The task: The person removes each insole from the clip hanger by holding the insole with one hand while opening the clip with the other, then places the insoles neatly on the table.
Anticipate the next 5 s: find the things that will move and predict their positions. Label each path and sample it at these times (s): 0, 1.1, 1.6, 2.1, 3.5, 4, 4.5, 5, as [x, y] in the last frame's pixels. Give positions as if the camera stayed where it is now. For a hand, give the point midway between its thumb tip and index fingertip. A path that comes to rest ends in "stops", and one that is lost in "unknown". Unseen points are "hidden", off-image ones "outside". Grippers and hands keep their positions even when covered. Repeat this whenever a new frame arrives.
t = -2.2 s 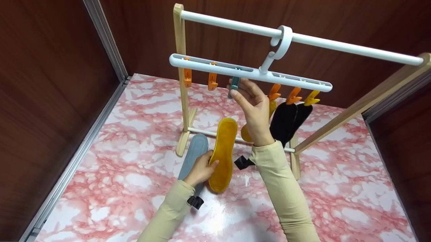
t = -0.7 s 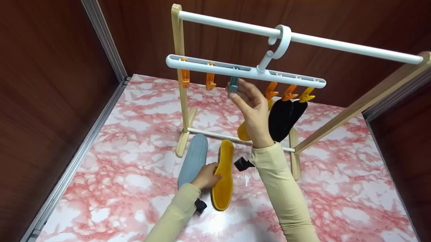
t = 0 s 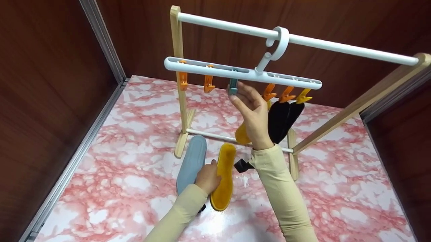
yellow insole: [242, 132] [242, 132] [242, 132] [251, 122] [251, 124] [251, 128] [249, 132] [251, 136]
left hand: [221, 166] [233, 150] [243, 132] [249, 127] [242, 132] [241, 133] [240, 134] [241, 136]
right hand: [238, 89] [244, 93] [252, 95] [259, 97] [276, 90] stops

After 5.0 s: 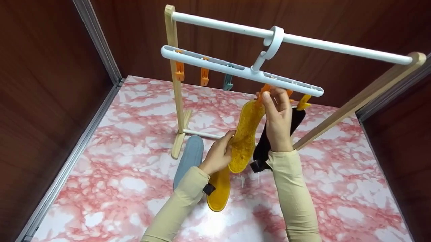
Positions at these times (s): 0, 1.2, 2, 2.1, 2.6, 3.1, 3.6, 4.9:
yellow insole: [246, 136] [239, 149] [229, 158] [229, 160] [227, 168] [225, 172] stops
left hand: [238, 136] [232, 148] [225, 155] [224, 156] [223, 164] [222, 167] [222, 168] [219, 171]

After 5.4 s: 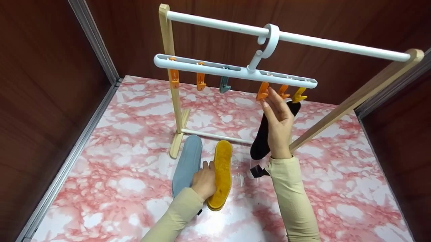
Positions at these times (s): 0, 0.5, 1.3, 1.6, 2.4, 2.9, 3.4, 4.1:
yellow insole: [223, 175] [222, 161] stops
black insole: [262, 135] [262, 135] [262, 135] [269, 129] [271, 130] [268, 132] [267, 134] [265, 137]
left hand: [217, 170] [235, 155] [259, 142] [263, 140] [260, 143] [257, 146] [255, 147] [255, 149]
right hand: [271, 95] [273, 96] [292, 102] [297, 102] [296, 100] [293, 96] stops

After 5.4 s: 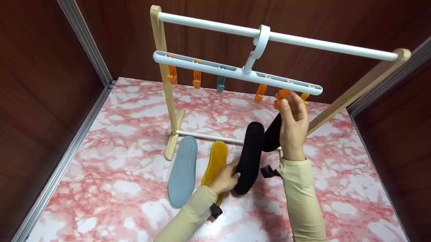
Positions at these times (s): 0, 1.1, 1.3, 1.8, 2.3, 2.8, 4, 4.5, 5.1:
black insole: [250, 158] [249, 173] [248, 175] [251, 178] [250, 178] [251, 179] [249, 186] stops
black insole: [273, 134] [273, 134] [273, 134] [273, 134] [273, 134] [273, 134] [273, 134] [273, 134] [279, 128]
left hand: [244, 164] [246, 183] [245, 184] [245, 186] [244, 183] [242, 179] [253, 157] [258, 148] [267, 139]
right hand: [291, 95] [290, 98] [289, 98] [289, 99] [294, 101] [299, 105] [313, 108] stops

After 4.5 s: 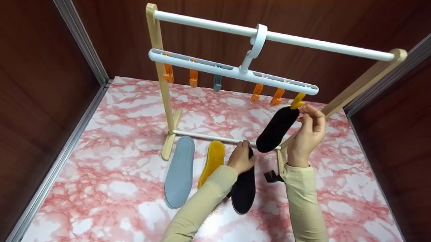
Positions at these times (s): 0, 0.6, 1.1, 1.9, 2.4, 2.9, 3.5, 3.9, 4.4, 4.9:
black insole: [277, 129] [277, 128] [277, 127] [279, 133] [282, 137] [281, 140] [277, 146] [268, 151] [257, 159] [249, 168]
left hand: [256, 147] [265, 138] [270, 135] [270, 141] [271, 144] [271, 148] [267, 152] [260, 157] [250, 163] [245, 171]
right hand: [310, 108] [309, 109] [309, 109] [310, 99] [311, 98] [311, 97] [310, 97] [312, 96] [316, 96] [316, 98]

